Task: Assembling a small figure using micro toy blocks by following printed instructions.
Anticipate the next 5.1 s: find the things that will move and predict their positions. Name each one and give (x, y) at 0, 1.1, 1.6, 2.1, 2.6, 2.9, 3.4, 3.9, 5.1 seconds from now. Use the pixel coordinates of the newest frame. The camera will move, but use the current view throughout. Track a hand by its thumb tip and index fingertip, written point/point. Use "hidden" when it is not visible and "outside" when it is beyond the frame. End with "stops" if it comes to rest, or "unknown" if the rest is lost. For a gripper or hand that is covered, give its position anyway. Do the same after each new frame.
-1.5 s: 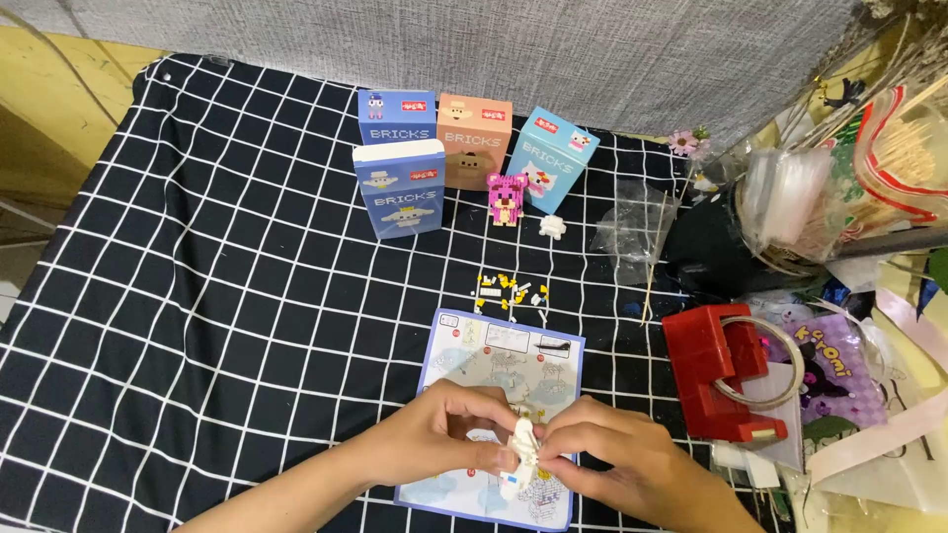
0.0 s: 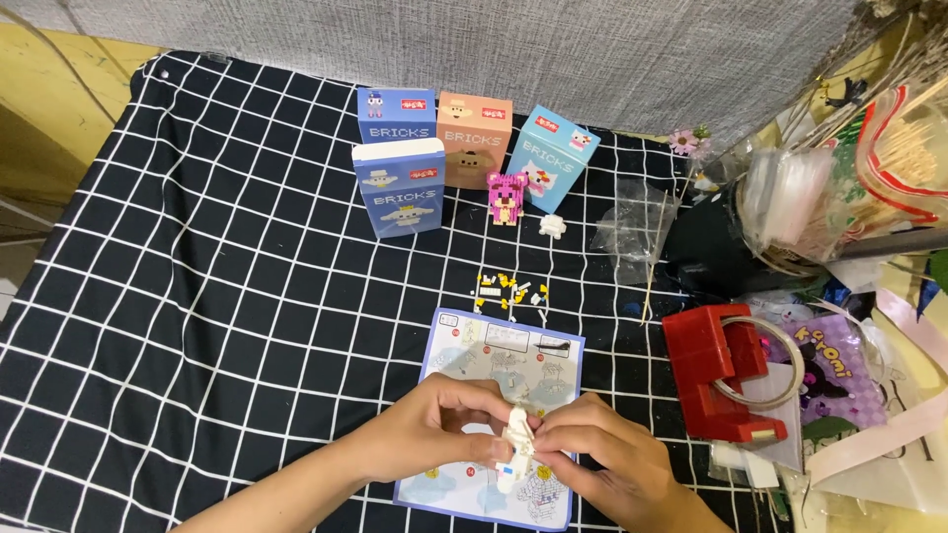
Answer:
white micro-block figure with blue eyes: (515, 450) (512, 472) (513, 472) (514, 470) (525, 433) (523, 423) (524, 420) (514, 403) (507, 400)
left hand: (508, 456)/(528, 430) (504, 486)/(529, 457) (507, 482)/(530, 459) (509, 480)/(533, 454) (521, 448)/(533, 427) (519, 446)/(528, 415) (524, 442)/(534, 415) (517, 426)/(526, 397) (516, 421)/(526, 387)
right hand: (537, 461)/(536, 442) (549, 487)/(528, 474) (551, 492)/(529, 473) (540, 491)/(532, 471) (551, 452)/(536, 431) (544, 442)/(539, 421) (544, 432)/(544, 437) (531, 423)/(527, 401) (527, 409)/(523, 398)

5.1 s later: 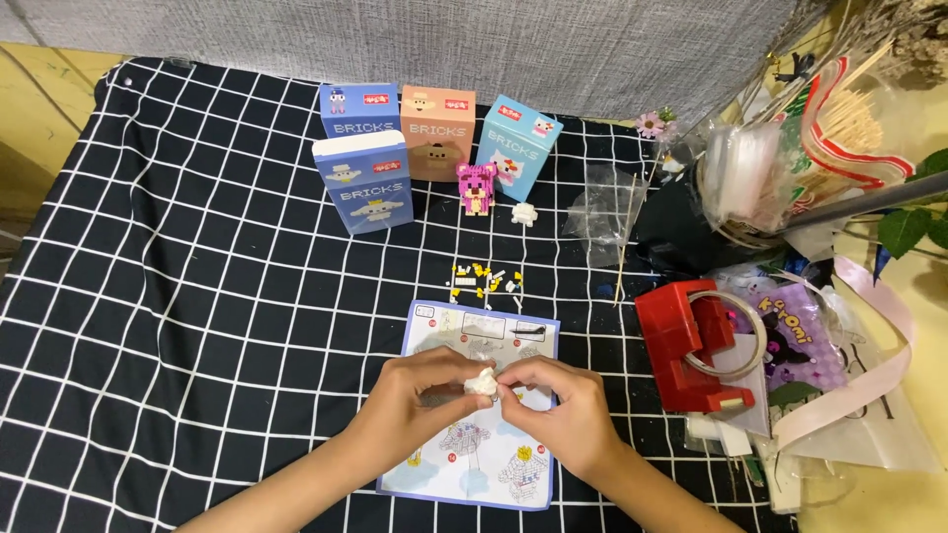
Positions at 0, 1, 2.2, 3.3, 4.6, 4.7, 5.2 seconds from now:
white micro-block figure with blue eyes: (481, 385) (488, 423) (487, 411) (492, 393) (486, 396) (484, 398) (484, 404)
left hand: (489, 404)/(498, 371) (485, 415)/(515, 389) (483, 402)/(513, 375) (493, 419)/(516, 373) (489, 418)/(499, 378) (489, 422)/(497, 379) (494, 430)/(497, 390)
right hand: (502, 393)/(497, 382) (511, 441)/(507, 429) (523, 433)/(506, 410) (525, 422)/(509, 397) (521, 413)/(514, 397) (512, 418)/(519, 388) (510, 421)/(512, 392)

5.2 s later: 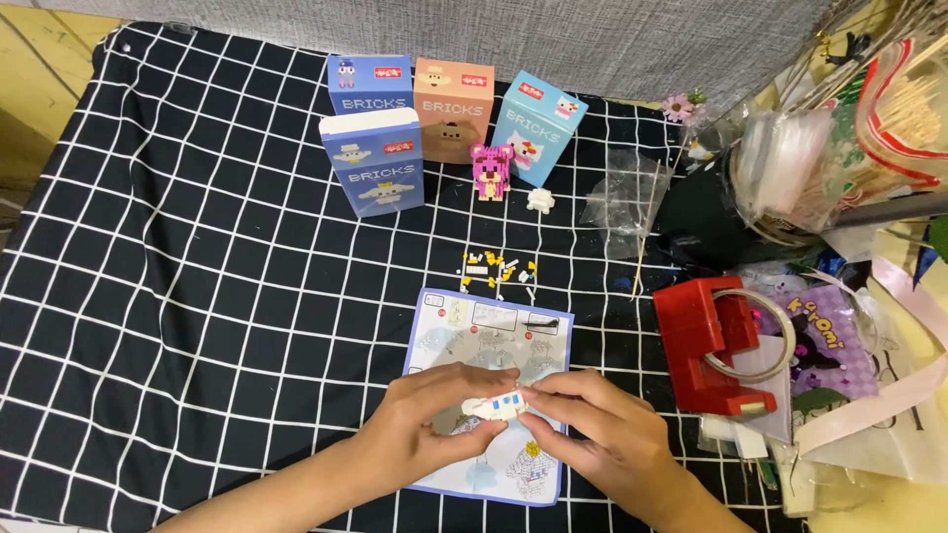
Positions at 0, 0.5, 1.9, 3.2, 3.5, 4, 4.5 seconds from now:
white micro-block figure with blue eyes: (496, 404) (502, 402) (508, 415) (450, 310) (452, 311) (465, 339) (480, 360)
left hand: (506, 432)/(510, 391) (506, 432)/(504, 393) (514, 438)/(523, 405) (450, 317)/(460, 293) (451, 320)/(463, 291) (477, 355)/(486, 320) (489, 386)/(500, 340)
right hand: (522, 422)/(526, 393) (521, 419)/(533, 405) (529, 401)/(520, 389) (522, 381)/(511, 370) (526, 389)/(513, 379) (528, 397)/(519, 386) (524, 400)/(518, 394)

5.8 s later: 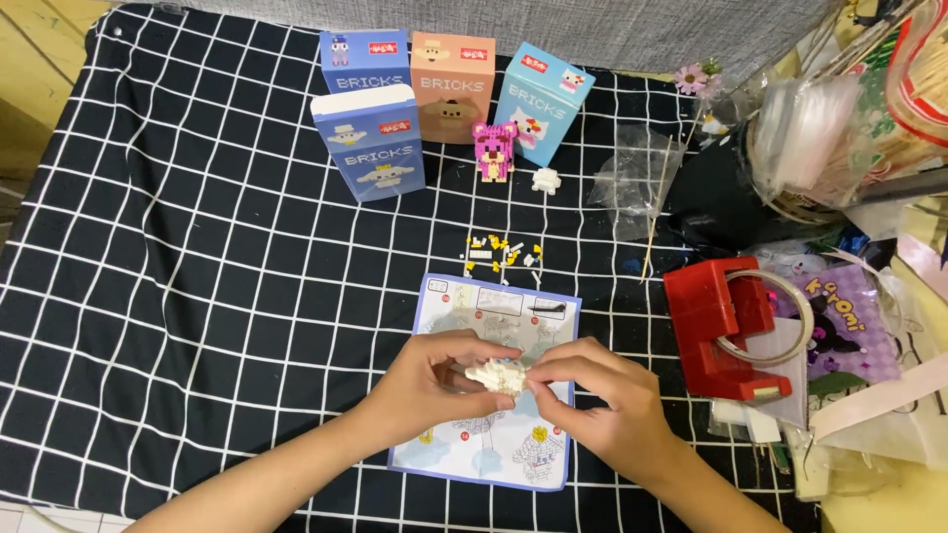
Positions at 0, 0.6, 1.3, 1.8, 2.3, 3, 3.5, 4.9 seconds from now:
white micro-block figure with blue eyes: (499, 376) (498, 383) (499, 385) (504, 402) (510, 394) (479, 337) (487, 385) (488, 389)
black brick separator tool: (548, 308) (548, 308) (548, 308) (548, 308) (548, 308) (547, 310) (516, 372) (508, 383)
left hand: (511, 406)/(522, 357) (511, 414)/(523, 366) (507, 408)/(519, 364) (508, 419)/(524, 376) (522, 418)/(524, 379) (486, 354)/(497, 303) (491, 421)/(481, 380) (499, 414)/(483, 379)
right hand: (530, 388)/(529, 376) (534, 392)/(520, 380) (527, 407)/(528, 395) (524, 416)/(529, 389) (532, 408)/(534, 380) (552, 324)/(545, 296) (540, 378)/(525, 378) (516, 390)/(511, 392)

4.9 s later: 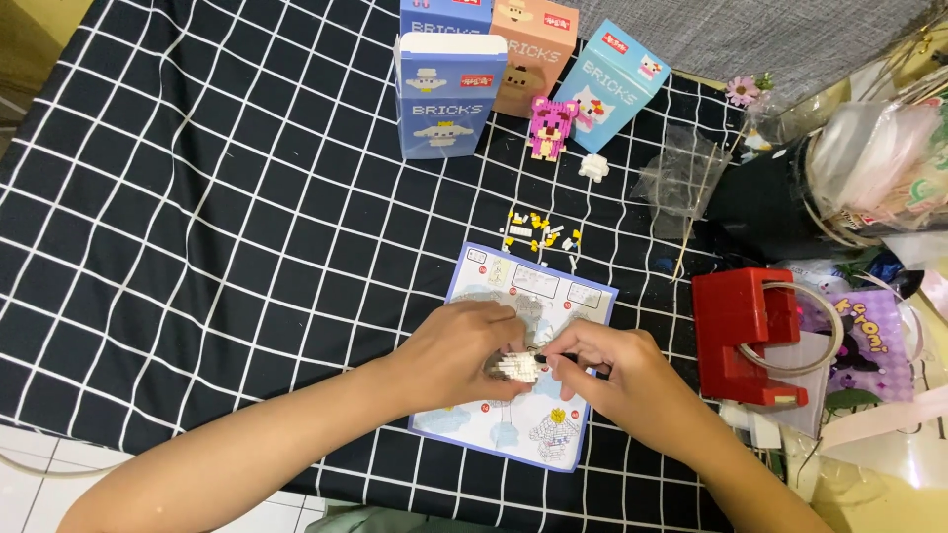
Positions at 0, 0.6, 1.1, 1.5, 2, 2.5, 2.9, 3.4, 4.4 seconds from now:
left hand: (526, 391)/(513, 356) (528, 392)/(512, 359) (526, 391)/(513, 359) (513, 395)/(526, 360) (509, 394)/(527, 362) (506, 391)/(526, 361) stops
right hand: (553, 369)/(546, 371) (554, 362)/(547, 375) (555, 361)/(546, 376) (554, 351)/(540, 338) (561, 380)/(540, 360) (555, 383)/(533, 365) (554, 390)/(533, 370) stops

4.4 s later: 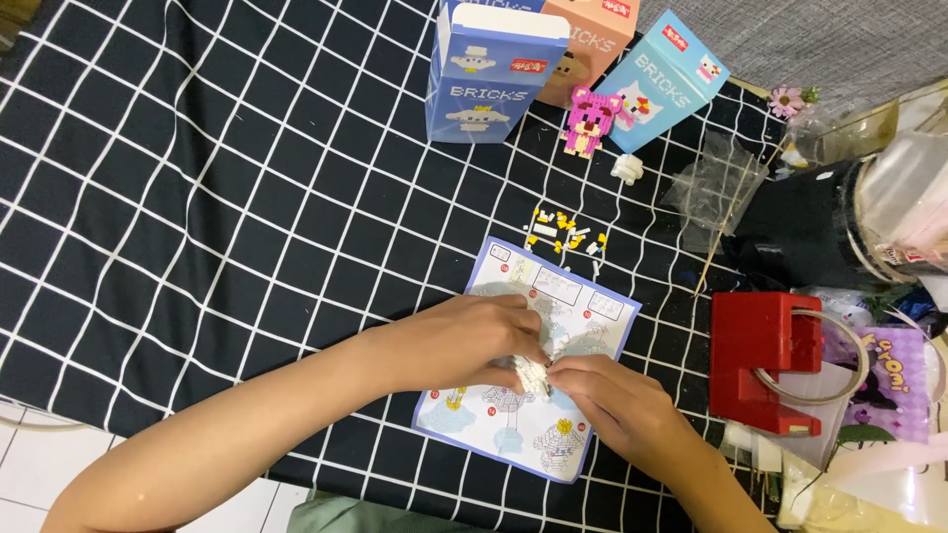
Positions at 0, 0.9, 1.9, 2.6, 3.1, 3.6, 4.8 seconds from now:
white micro-block figure with blue eyes: (530, 376) (532, 374) (533, 374) (532, 376) (531, 372) (540, 379) (582, 410)
black brick separator tool: (550, 383) (550, 377) (545, 378) (545, 379) (545, 370) (563, 367) (563, 367)
left hand: (517, 396)/(543, 369) (514, 394)/(542, 365) (518, 395)/(547, 372) (518, 396)/(543, 375) (520, 395)/(544, 377) (534, 392)/(554, 369) (552, 417)/(570, 411)
right hand: (571, 402)/(552, 383) (589, 366)/(586, 348) (566, 400)/(552, 378) (564, 404)/(549, 379) (563, 401)/(546, 378) (559, 397)/(565, 377) (581, 427)/(606, 427)

